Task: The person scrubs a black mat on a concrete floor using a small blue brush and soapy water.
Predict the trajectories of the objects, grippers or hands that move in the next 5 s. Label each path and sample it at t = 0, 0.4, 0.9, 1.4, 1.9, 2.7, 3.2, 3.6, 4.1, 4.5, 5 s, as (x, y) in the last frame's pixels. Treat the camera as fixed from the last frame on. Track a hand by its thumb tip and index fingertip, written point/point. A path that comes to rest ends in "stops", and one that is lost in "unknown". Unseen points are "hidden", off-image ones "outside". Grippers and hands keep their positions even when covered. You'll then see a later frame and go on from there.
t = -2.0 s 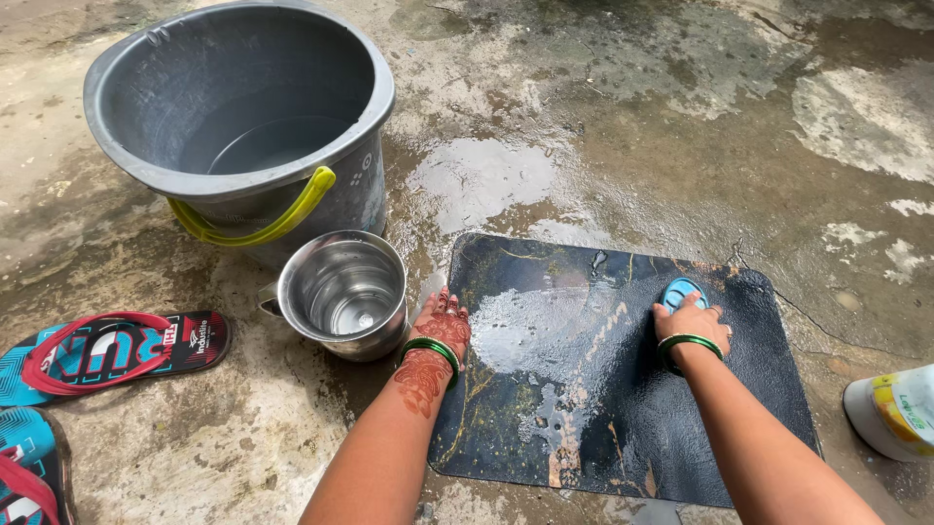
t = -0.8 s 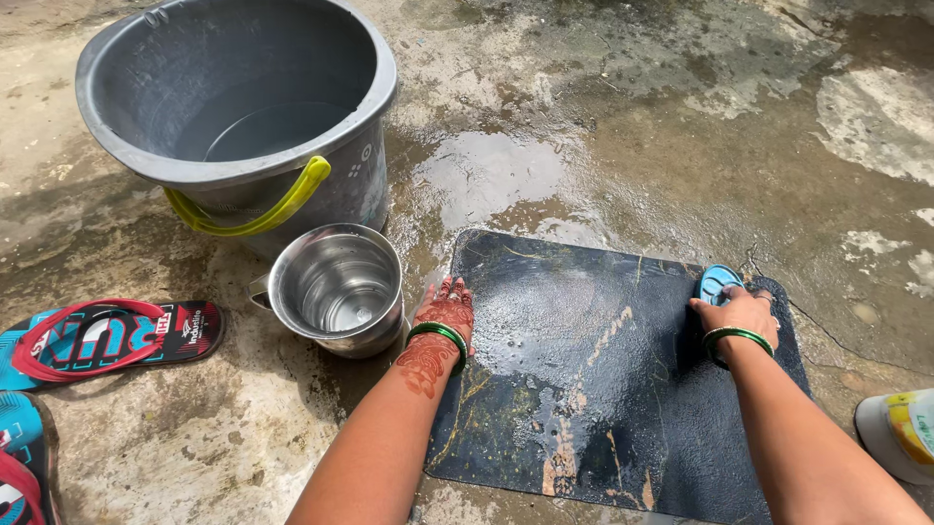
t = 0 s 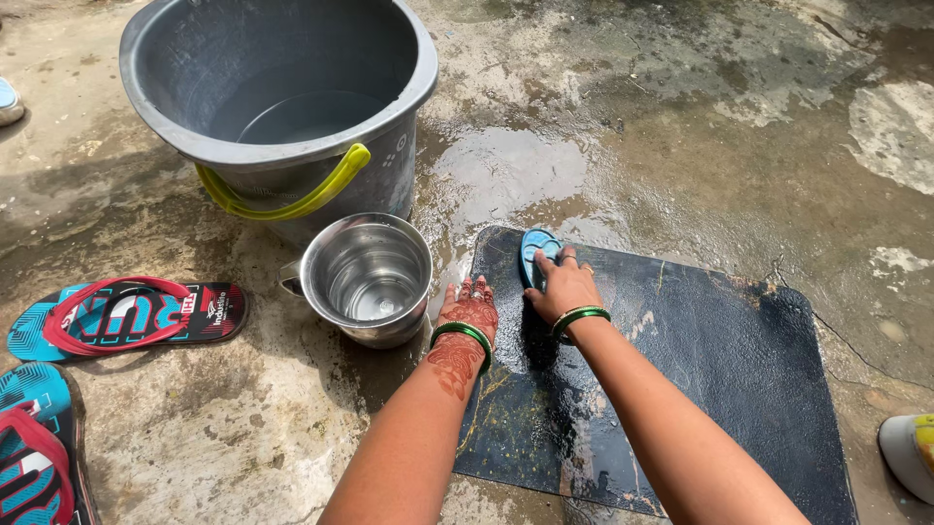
small blue scrub brush: (540, 258) (638, 267) (660, 282) (509, 245) (479, 287) (597, 327) (676, 396) (547, 366) (465, 323) (460, 331) (476, 424)
left hand: (488, 321)/(482, 290) (484, 327)/(480, 289) (494, 354)/(463, 296) (488, 360)/(464, 306) (484, 357)/(466, 300) (458, 355)/(454, 325) (466, 359)/(460, 330) (435, 363)/(437, 337) (432, 355)/(432, 328) (439, 372)/(438, 344) (439, 391)/(444, 337)
right hand: (532, 294)/(540, 252) (616, 301)/(638, 265) (628, 299)/(660, 277) (500, 286)/(506, 239) (492, 330)/(472, 283) (583, 369)/(596, 324) (641, 421)/(679, 386) (524, 408)/(550, 359) (464, 374)/(464, 317) (462, 382)/(463, 326) (485, 483)/(479, 414)

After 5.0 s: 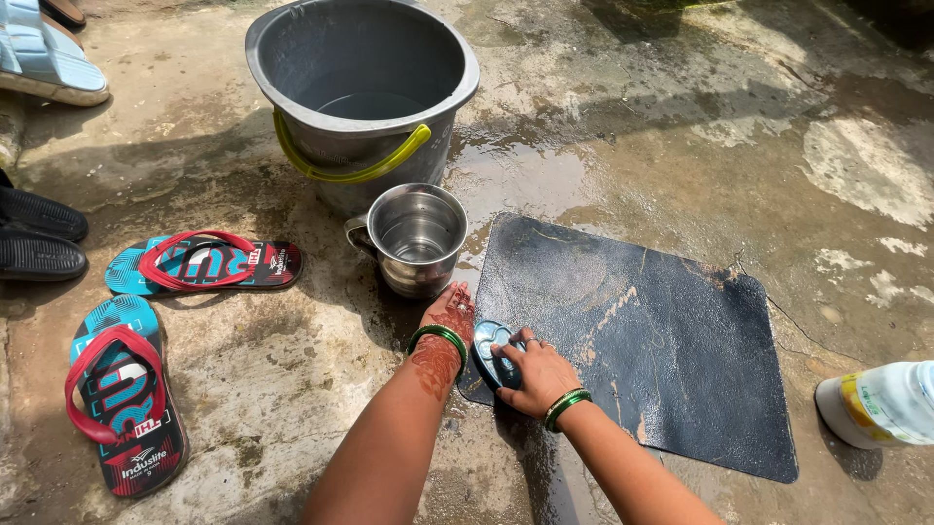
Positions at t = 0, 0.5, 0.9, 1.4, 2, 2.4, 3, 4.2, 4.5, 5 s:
small blue scrub brush: (496, 351) (656, 373) (532, 353) (514, 350) (588, 361) (477, 338) (612, 354) (471, 317) (480, 298) (466, 348)
left hand: (458, 343)/(463, 300) (461, 393)/(473, 320) (462, 374)/(473, 321) (462, 396)/(479, 319) (464, 383)/(475, 316) (451, 379)/(464, 308) (463, 385)/(481, 312) (452, 384)/(468, 313) (440, 393)/(452, 320) (443, 397)/(448, 313)
right hand: (503, 394)/(498, 345) (626, 395)/(653, 366) (514, 391)/(533, 352) (505, 389)/(517, 347) (561, 386)/(590, 357) (458, 376)/(477, 334) (585, 381)/(611, 353) (463, 360)/(470, 321) (472, 336)/(481, 297) (477, 393)/(462, 350)

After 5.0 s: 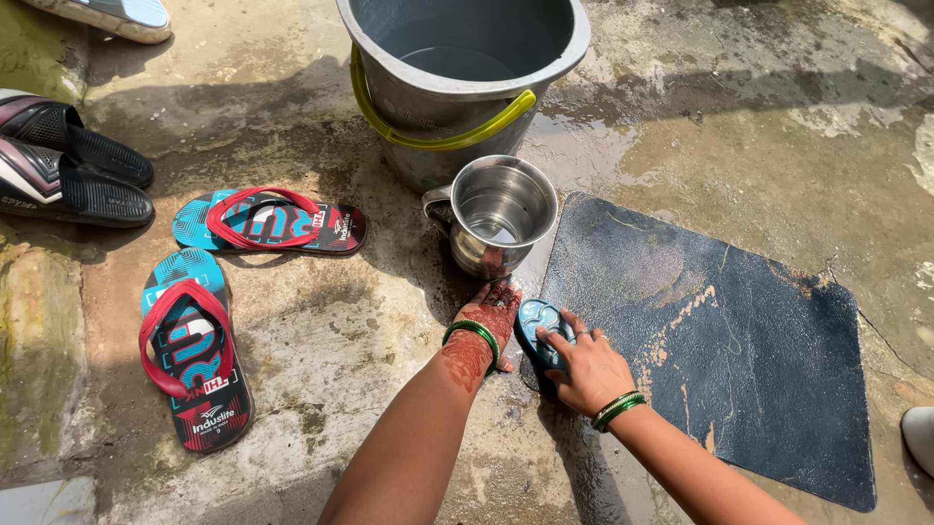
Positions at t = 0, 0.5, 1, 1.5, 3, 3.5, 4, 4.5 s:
small blue scrub brush: (543, 330) (563, 261) (563, 331) (570, 281) (754, 334) (649, 337) (642, 321) (753, 374)
left hand: (509, 376)/(519, 290) (520, 371)/(531, 292) (528, 363)/(534, 293) (537, 360)/(541, 284) (540, 305)/(555, 287) (544, 305)/(556, 287) (538, 364)/(555, 292) (535, 363)/(553, 296)
right hand: (552, 377)/(538, 331) (564, 301)/(563, 260) (570, 372)/(558, 326) (573, 321)/(568, 278) (720, 349)/(754, 329) (621, 360)/(653, 336) (620, 352)/(642, 317) (717, 381)/(752, 364)

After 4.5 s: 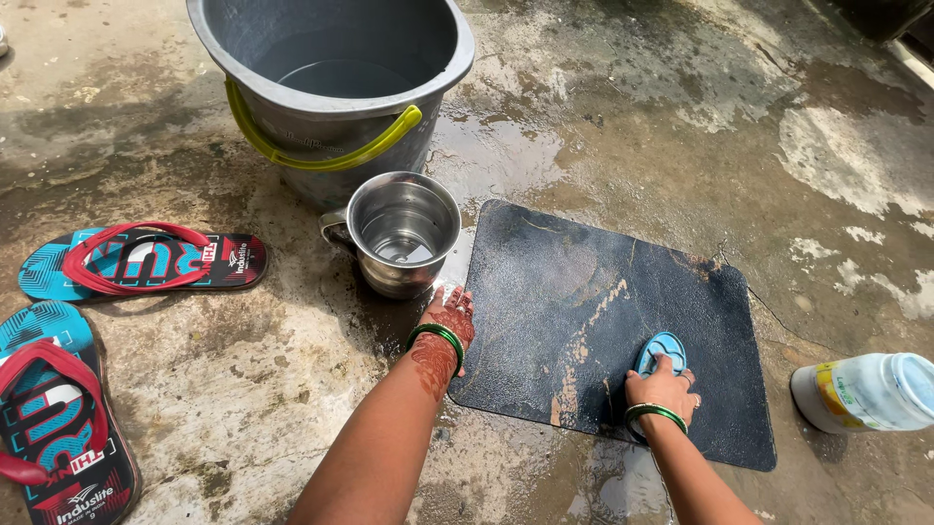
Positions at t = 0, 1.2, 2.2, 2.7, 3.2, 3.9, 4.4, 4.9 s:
small blue scrub brush: (658, 363) (564, 306) (574, 300) (617, 314) (706, 353) (544, 329) (721, 373) (604, 356)
left hand: (455, 379)/(470, 308) (434, 288)/(444, 281) (482, 312)/(481, 296) (461, 308)/(468, 287) (483, 315)/(495, 291) (454, 286)/(468, 273) (469, 281)/(478, 275) (500, 313)/(495, 296)
right hand: (628, 374)/(657, 354) (541, 328)/(554, 285) (539, 314)/(562, 282) (597, 326)/(612, 297) (678, 345)/(709, 333) (523, 343)/(532, 308) (695, 365)/(726, 349) (575, 355)/(604, 334)

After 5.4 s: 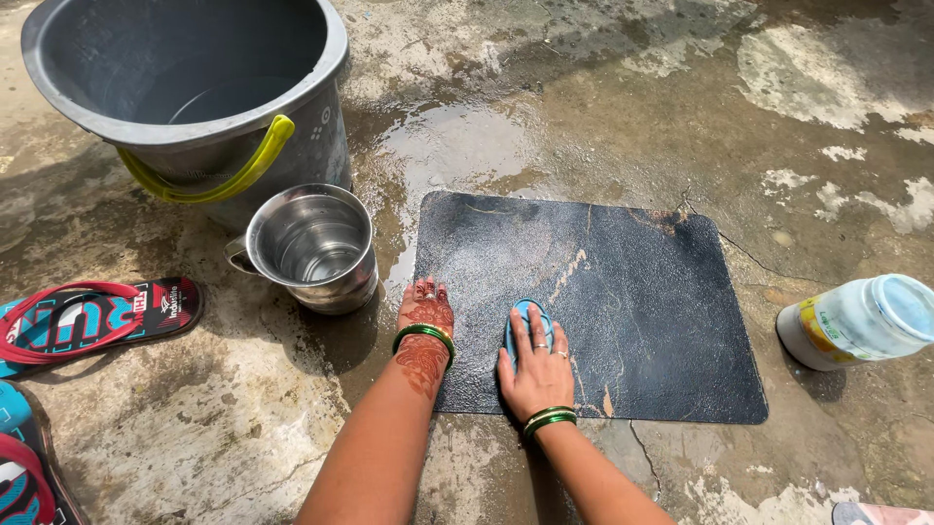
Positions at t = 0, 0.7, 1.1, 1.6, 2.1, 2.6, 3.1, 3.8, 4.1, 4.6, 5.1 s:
small blue scrub brush: (527, 334) (573, 321) (482, 302) (684, 319) (531, 285) (513, 240) (686, 249) (525, 285) (490, 306) (512, 320) (512, 320)
white plastic detergent jar: (857, 322) (857, 322) (857, 322) (857, 322) (857, 322) (857, 322) (857, 322) (857, 322) (857, 322) (857, 322) outside
left hand: (437, 308)/(434, 291) (445, 305)/(440, 286) (448, 315)/(444, 279) (445, 314)/(446, 282) (444, 335)/(441, 286) (420, 284)/(426, 281) (422, 320)/(421, 294) (421, 295)/(427, 272) (467, 312)/(461, 295) (580, 298)/(580, 279) (622, 334)/(627, 300)
right hand: (504, 352)/(518, 311) (544, 326)/(571, 296) (467, 324)/(469, 283) (657, 319)/(686, 293) (507, 297)/(530, 263) (506, 263)/(504, 232) (666, 257)/(686, 237) (505, 305)/(517, 273) (492, 323)/(492, 291) (766, 293)/(788, 259) (814, 351)/(858, 322)

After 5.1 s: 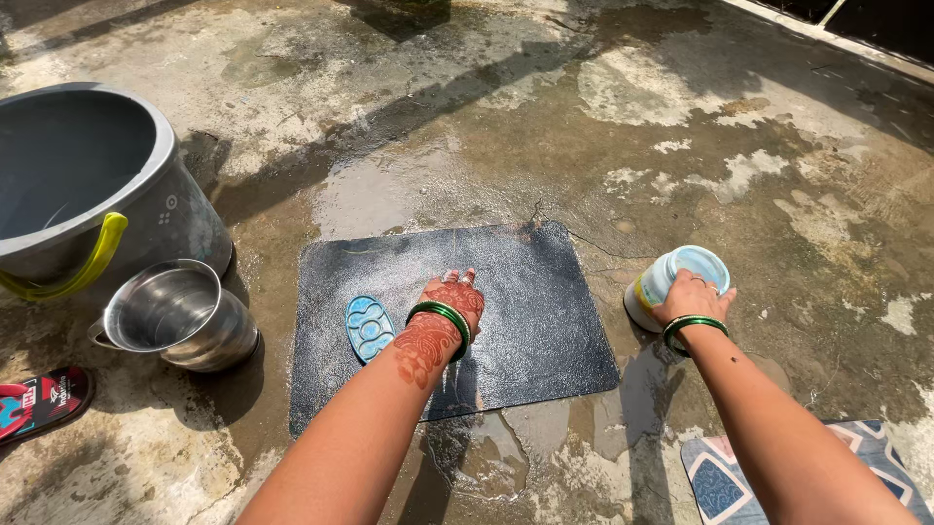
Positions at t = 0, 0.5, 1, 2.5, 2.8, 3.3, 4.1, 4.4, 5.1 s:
white plastic detergent jar: (676, 289) (631, 295) (407, 265) (346, 279) (339, 275) (354, 256) (418, 254) (473, 271) (626, 282)
left hand: (475, 330)/(481, 299) (453, 317)/(461, 296) (398, 346)/(325, 239) (314, 345)/(264, 254) (321, 337)/(269, 251) (344, 317)/(275, 243) (410, 312)/(344, 232) (460, 318)/(417, 240) (586, 279)/(567, 269)
right hand: (658, 306)/(686, 274) (629, 290)/(634, 276) (387, 271)/(406, 258) (331, 310)/(327, 300) (322, 288)/(309, 279) (345, 229)/(328, 214) (427, 240)/(439, 229) (496, 247)/(504, 238) (671, 278)/(674, 263)

